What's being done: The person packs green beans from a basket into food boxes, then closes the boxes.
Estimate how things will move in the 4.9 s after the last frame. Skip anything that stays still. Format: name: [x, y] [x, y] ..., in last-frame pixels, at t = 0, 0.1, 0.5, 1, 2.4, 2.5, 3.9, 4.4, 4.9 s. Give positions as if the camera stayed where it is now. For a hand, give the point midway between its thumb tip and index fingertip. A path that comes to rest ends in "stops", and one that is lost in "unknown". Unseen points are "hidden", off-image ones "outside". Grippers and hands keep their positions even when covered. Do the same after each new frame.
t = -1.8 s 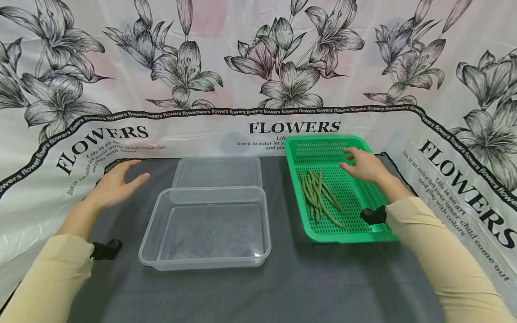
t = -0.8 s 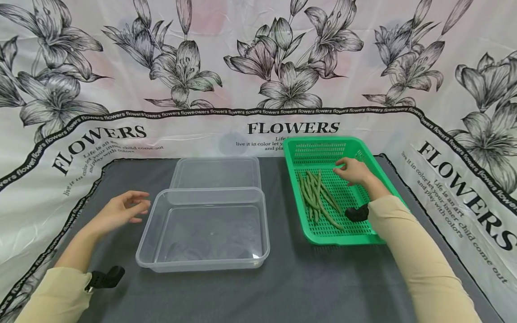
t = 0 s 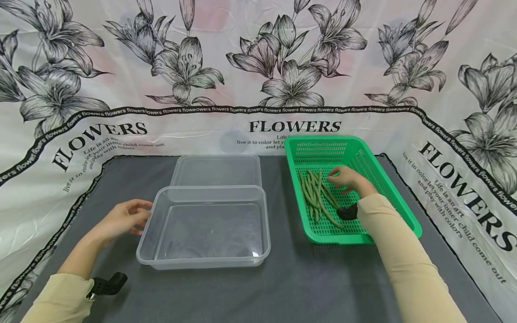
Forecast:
green bean: [330, 195] [330, 195] [330, 195] [331, 195] [334, 172] [333, 170] [296, 167] [267, 177] [241, 197]
right hand: [331, 176] [330, 177] [327, 182] [327, 186] [333, 166] [332, 164] [295, 159] [267, 171] [240, 190]

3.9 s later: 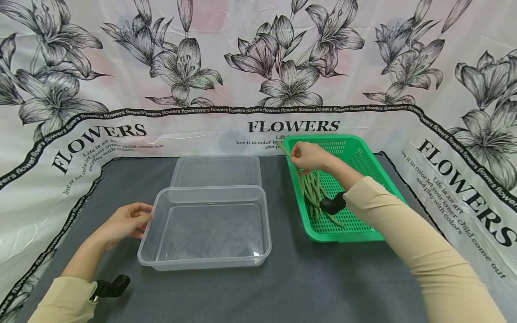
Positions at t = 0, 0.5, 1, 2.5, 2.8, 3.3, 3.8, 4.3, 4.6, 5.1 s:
green bean: [296, 167] [267, 176] [241, 197] [190, 229] stops
right hand: [294, 159] [267, 171] [240, 190] [193, 215] [193, 207] [206, 183] [237, 162] [280, 148] [302, 150] [321, 160]

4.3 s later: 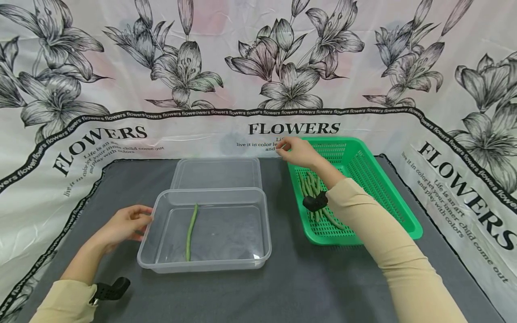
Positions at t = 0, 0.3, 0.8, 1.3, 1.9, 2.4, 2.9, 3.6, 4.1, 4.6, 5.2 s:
green bean: [325, 195] [325, 195] [325, 195] [325, 195] [325, 195] [326, 195] [327, 188] [328, 174] [315, 165] [300, 159] [261, 168]
right hand: [281, 150] [302, 153] [321, 162] [328, 174] [325, 189] [326, 190] [331, 186] [333, 175] [317, 166] [302, 158] [264, 166]

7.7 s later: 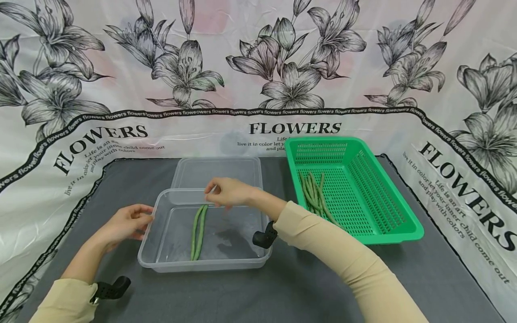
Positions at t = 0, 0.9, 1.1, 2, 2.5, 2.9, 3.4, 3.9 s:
right hand: [210, 196] [259, 160] [273, 153] [323, 168] [326, 191] [326, 200] [327, 203] [329, 191]

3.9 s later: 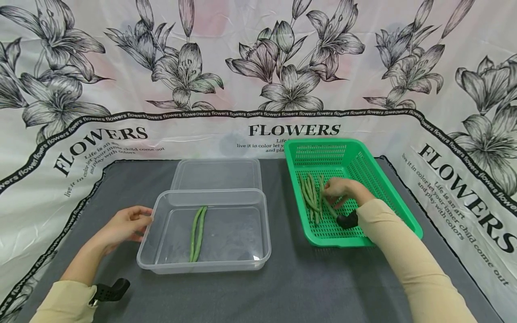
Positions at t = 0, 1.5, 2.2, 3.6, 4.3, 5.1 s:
curved green bean: [326, 200] [292, 172] [259, 180] [203, 220] [205, 231] [211, 234]
right hand: [328, 193] [294, 163] [262, 174] [207, 214] [207, 219] [237, 166]

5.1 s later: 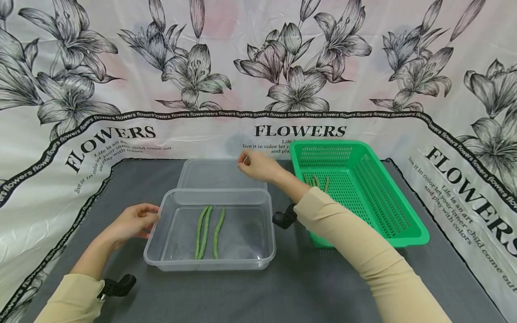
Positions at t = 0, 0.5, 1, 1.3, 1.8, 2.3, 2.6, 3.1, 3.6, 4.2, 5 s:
green bean: [325, 200] [325, 200] [325, 200] [325, 200] [325, 200] [326, 199] [327, 195] [326, 171] [299, 158] [245, 189] [216, 217]
right hand: [244, 165] [292, 148] [320, 161] [326, 171] [329, 190] [328, 192] [329, 189] [328, 167] [299, 150] [248, 182] [225, 210]

